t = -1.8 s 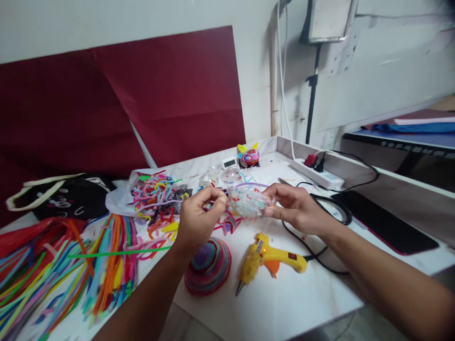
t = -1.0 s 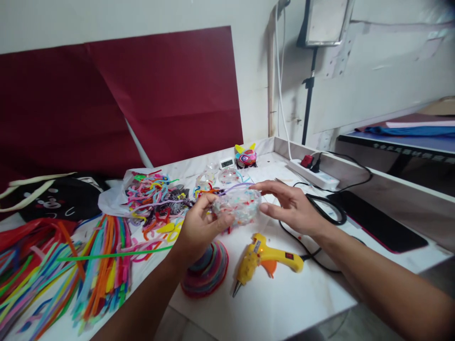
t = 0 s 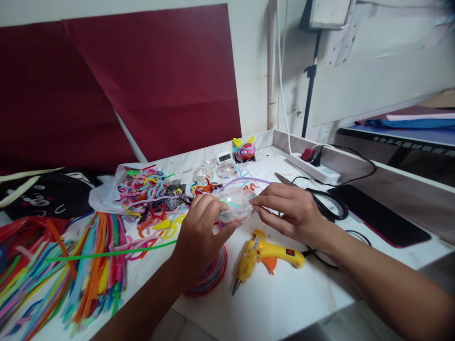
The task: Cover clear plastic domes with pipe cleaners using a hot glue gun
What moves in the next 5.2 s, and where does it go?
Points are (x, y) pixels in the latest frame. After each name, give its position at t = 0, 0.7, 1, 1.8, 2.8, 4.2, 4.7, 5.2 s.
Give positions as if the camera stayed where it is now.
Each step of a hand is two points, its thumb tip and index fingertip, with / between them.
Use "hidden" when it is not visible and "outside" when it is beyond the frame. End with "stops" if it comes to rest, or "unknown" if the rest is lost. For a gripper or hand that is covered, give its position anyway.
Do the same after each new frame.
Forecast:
clear plastic dome with colorful specks: (235, 205) (233, 202) (234, 204) (237, 205) (238, 206) (226, 195) (227, 197) (229, 198)
left hand: (238, 219)/(228, 217) (237, 222)/(230, 220) (240, 225)/(231, 224) (242, 229)/(234, 229) (242, 227)/(233, 227) (227, 219)/(230, 222) (228, 223)/(233, 225) (229, 228)/(236, 230)
right hand: (259, 208)/(251, 210) (260, 214)/(250, 214) (258, 222)/(252, 219) (266, 214)/(260, 220) (259, 217)/(264, 223) (253, 213)/(256, 217) (253, 216)/(257, 220) (259, 217)/(262, 220)

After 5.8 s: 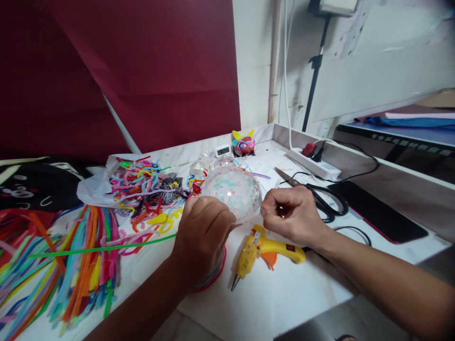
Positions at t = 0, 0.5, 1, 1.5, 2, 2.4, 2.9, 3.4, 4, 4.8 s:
clear plastic dome with colorful specks: (232, 194) (227, 191) (229, 191) (231, 193) (237, 197) (234, 195) (227, 191) (228, 192) (236, 184) (238, 186)
left hand: (232, 218)/(234, 227) (226, 219)/(232, 222) (230, 224)/(234, 226) (229, 222)/(235, 230) (241, 218)/(233, 231) (238, 216)/(228, 228) (227, 216)/(230, 228) (227, 222)/(232, 227) (244, 212)/(250, 207) (254, 216)/(252, 227)
right hand: (265, 218)/(269, 223) (258, 214)/(259, 217) (256, 212)/(262, 217) (263, 218)/(267, 224) (268, 214)/(271, 222) (263, 212)/(266, 219) (258, 212)/(259, 219) (255, 213)/(261, 223) (261, 210)/(267, 226) (265, 206)/(272, 221)

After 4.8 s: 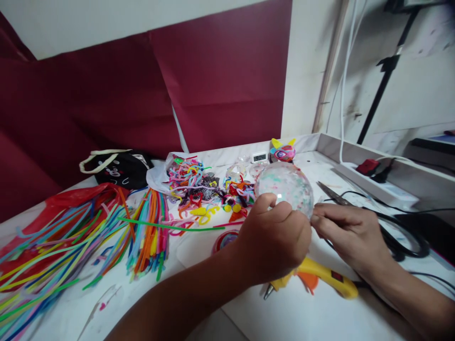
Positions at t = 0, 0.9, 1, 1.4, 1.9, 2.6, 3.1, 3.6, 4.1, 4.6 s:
clear plastic dome with colorful specks: (284, 192) (284, 201) (284, 202) (282, 202) (278, 201) (288, 204) (291, 203) (292, 201) (274, 199) (284, 205)
left hand: (302, 225)/(296, 236) (298, 227)/(291, 234) (298, 226)/(292, 234) (298, 220)/(293, 228) (294, 213)/(291, 224) (296, 214)/(295, 229) (301, 218)/(301, 229) (302, 220)/(300, 233) (293, 215)/(286, 231) (297, 221)/(291, 236)
right hand: (313, 218)/(320, 237) (314, 222)/(317, 238) (314, 223)/(320, 242) (313, 220)/(316, 237) (307, 218)/(298, 214) (304, 220)/(301, 215) (311, 217)/(308, 216) (321, 214)/(316, 217) (306, 221)/(301, 213) (306, 220)/(315, 231)

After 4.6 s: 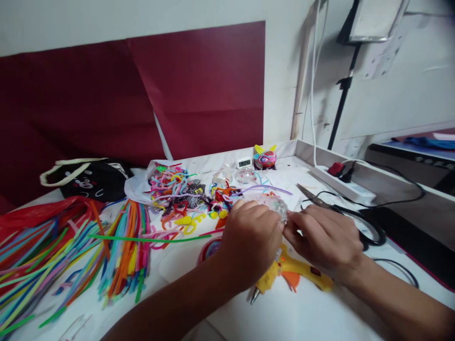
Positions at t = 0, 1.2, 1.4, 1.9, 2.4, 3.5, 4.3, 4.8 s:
clear plastic dome with colorful specks: (265, 208) (273, 202) (266, 197) (262, 195) (238, 214) (229, 215) (273, 199) (286, 204)
large dome wrapped in striped pipe cleaners: (212, 253) (212, 253) (212, 253) (212, 253) (212, 253) (212, 253) (212, 253) (227, 265)
left hand: (277, 223)/(272, 238) (286, 221)/(285, 229) (280, 216)/(278, 224) (256, 193)/(255, 197) (221, 207)/(219, 210) (202, 208)/(213, 194) (222, 237)/(221, 213) (233, 298)/(231, 240)
right hand: (285, 222)/(293, 231) (308, 212)/(302, 218) (330, 184)/(331, 188) (308, 185)/(321, 196) (334, 164)/(340, 170) (289, 223)/(281, 213) (299, 208)/(303, 212) (309, 213)/(314, 217)

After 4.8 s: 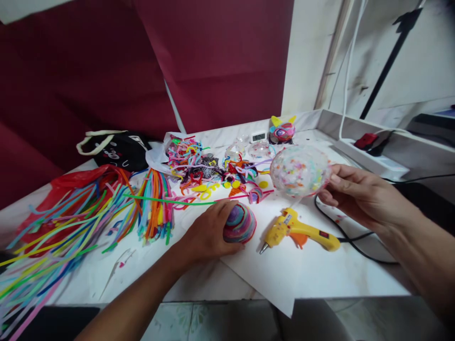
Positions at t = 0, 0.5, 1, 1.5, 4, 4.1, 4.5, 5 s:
clear plastic dome with colorful specks: (300, 170) (307, 170) (322, 160) (347, 150) hidden (254, 205) (260, 213) (268, 224)
large dome wrapped in striped pipe cleaners: (238, 223) (208, 223) (204, 219) stops
yellow hot glue gun: (294, 228) (294, 228) (294, 228) (293, 224) (310, 194) (324, 189) (332, 191) (330, 193)
left hand: (242, 247)/(242, 204) (209, 243)/(206, 203) (280, 226)/(271, 216) (285, 233)/(270, 228) unknown
right hand: (325, 178)/(329, 183) (334, 177)/(335, 183) (349, 169)/(350, 175) (382, 157)/(376, 167) (334, 206)/(333, 206) (347, 197)/(343, 195) (354, 194)/(349, 193) (351, 197)/(348, 196)

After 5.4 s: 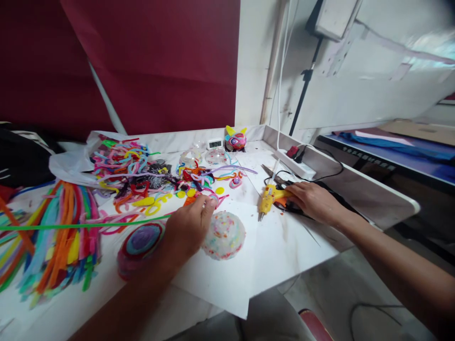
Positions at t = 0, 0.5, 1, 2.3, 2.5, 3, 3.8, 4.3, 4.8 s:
yellow hot glue gun: (273, 196) (280, 193) (280, 194) (289, 190) stops
small pink and purple pipe cleaner piece: (212, 200) (212, 200) (212, 200) (211, 201) (210, 203) (205, 200) (196, 194) stops
left hand: (212, 202)/(211, 206) (206, 197)/(207, 200) (209, 200)/(208, 203) (194, 192)/(200, 196) (190, 189)/(193, 190) (181, 185)/(182, 194) (181, 181)/(173, 200) (162, 179)/(163, 182) (132, 176)/(135, 176)
right hand: (287, 196)/(285, 194) (294, 190)/(289, 191) (295, 194)/(291, 191) (221, 200)/(215, 202) (215, 208)/(207, 202) (199, 196)/(194, 194) (215, 171)/(212, 175) (221, 324)/(223, 321) (233, 324)/(261, 305)

